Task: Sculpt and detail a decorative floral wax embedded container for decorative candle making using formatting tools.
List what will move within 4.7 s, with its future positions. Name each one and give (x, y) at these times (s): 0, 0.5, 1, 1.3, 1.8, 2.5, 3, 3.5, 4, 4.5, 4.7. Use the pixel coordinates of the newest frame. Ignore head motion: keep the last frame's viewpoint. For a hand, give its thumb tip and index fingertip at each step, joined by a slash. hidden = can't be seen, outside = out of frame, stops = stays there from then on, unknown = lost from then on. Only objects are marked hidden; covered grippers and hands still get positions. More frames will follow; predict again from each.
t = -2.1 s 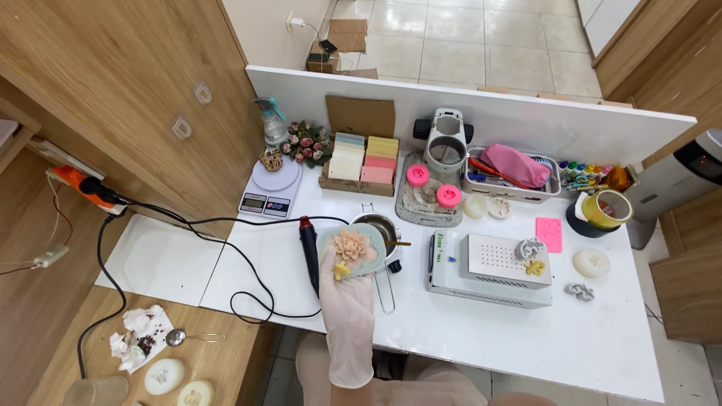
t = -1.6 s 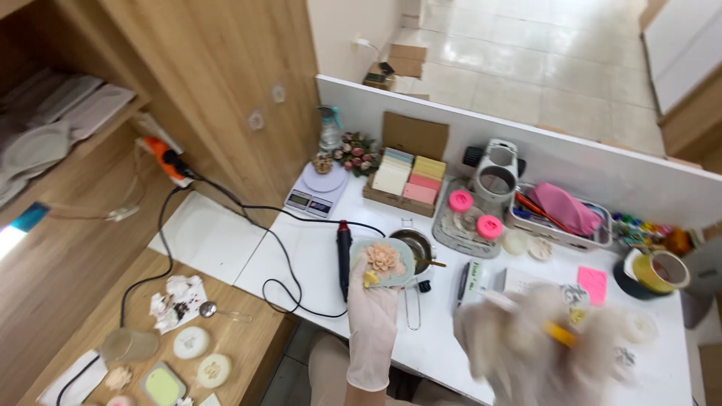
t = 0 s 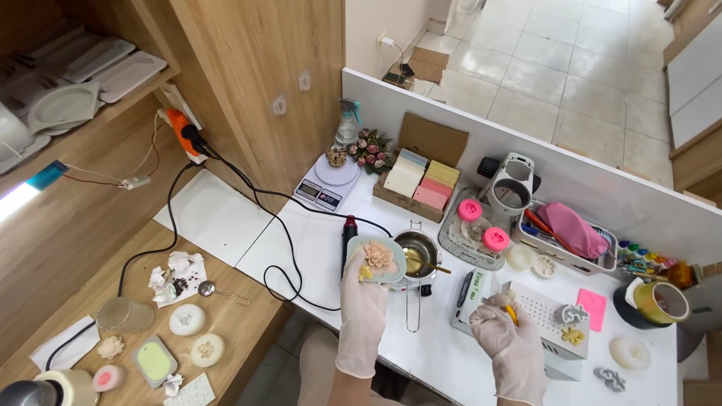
pale green container with wax flower: (377, 259) (387, 263) (362, 261) (346, 269) (389, 325) (402, 351) (381, 331) (400, 328) (404, 332) (407, 340) (405, 341)
yellow-handled sculpting tool: (511, 312) (525, 266) (526, 184) (465, 227) (480, 228) (500, 199) (468, 222) (492, 260) (422, 226) (420, 228) (434, 218)
left hand: (357, 255)/(366, 241) (369, 255)/(380, 244) (331, 253)/(356, 243) (317, 262)/(347, 257) (367, 300)/(396, 308) (378, 324)/(404, 331) (359, 317)/(381, 317) (383, 303)/(406, 307) (394, 301)/(413, 311) (396, 308)/(416, 324) (395, 308)/(415, 325)
right hand: (512, 299)/(509, 294) (538, 258)/(530, 252) (494, 172)/(473, 182) (441, 226)/(433, 236) (459, 230)/(460, 241) (483, 209)/(473, 214) (450, 239)/(454, 249) (469, 264)/(473, 274) (412, 237)/(418, 236) (414, 244)/(420, 241) (422, 230)/(433, 230)

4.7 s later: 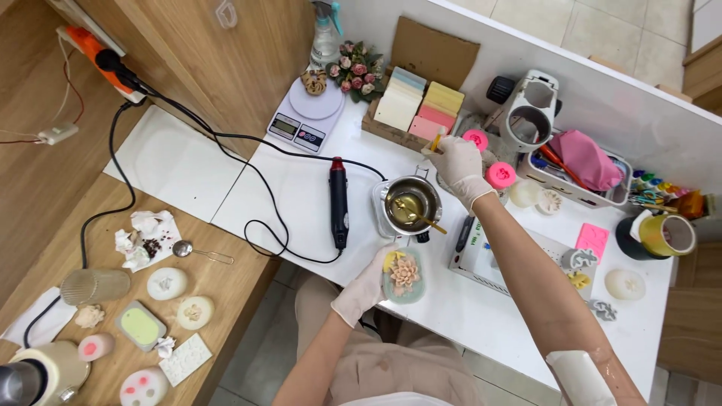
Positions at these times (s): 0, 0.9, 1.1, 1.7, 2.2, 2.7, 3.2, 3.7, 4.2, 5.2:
pale green container with wax flower: (403, 275) (406, 263) (405, 263) (354, 269) (343, 294) (349, 299) (388, 253) (456, 230) (492, 221) (508, 246)
yellow-handled sculpting tool: (435, 142) (456, 154) (492, 148) (428, 254) (431, 239) (426, 242) (428, 246) (514, 332) (697, 341) (569, 378)
left hand: (393, 243)/(413, 259) (394, 235)/(414, 241) (391, 235)/(410, 243) (336, 240)/(359, 244) (322, 265)/(353, 268) (329, 269)/(359, 272) (350, 229)/(381, 229) (411, 199)/(455, 199) (443, 196)/(481, 188) (460, 249)/(491, 218)
right hand: (422, 157)/(434, 155) (433, 162)/(434, 166) (470, 141)/(462, 144) (430, 249)/(443, 235) (419, 234)/(436, 233) (419, 235)/(436, 235) (421, 243)/(436, 238) (511, 309)/(500, 294) (632, 289)/(620, 286) (526, 317)/(521, 306)

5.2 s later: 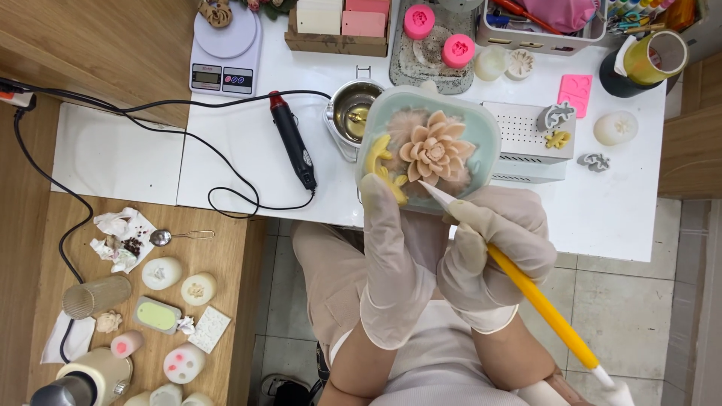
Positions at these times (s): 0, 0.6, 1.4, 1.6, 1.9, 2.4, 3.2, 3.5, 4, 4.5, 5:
pale green container with wax flower: (430, 150) (435, 154) (441, 159) (445, 160) (443, 163) (447, 171) (447, 169) (447, 167) (389, 165) (330, 256) (339, 200)
yellow-handled sculpting tool: (517, 276) (507, 298) (501, 295) (502, 295) (497, 292) (498, 293) (506, 292) (507, 287) (560, 298) (484, 102) (401, 52)
left hand: (363, 178)/(412, 120) (365, 194)/(417, 126) (375, 199)/(421, 113) (381, 195)/(421, 112) (386, 202)/(421, 123) (384, 209)/(427, 130) (386, 206)/(426, 134) (381, 200)/(417, 115) (325, 196)/(364, 131) (294, 258)/(325, 234) (311, 187)/(343, 184)
right hand: (463, 225)/(463, 211) (444, 241)/(439, 225) (443, 244)/(442, 227) (443, 248)/(443, 230) (445, 246)/(444, 231) (447, 252)/(450, 236) (455, 250)/(458, 235) (457, 244)/(460, 229) (529, 274)/(527, 250) (450, 104)/(450, 103) (383, 76)/(393, 78)

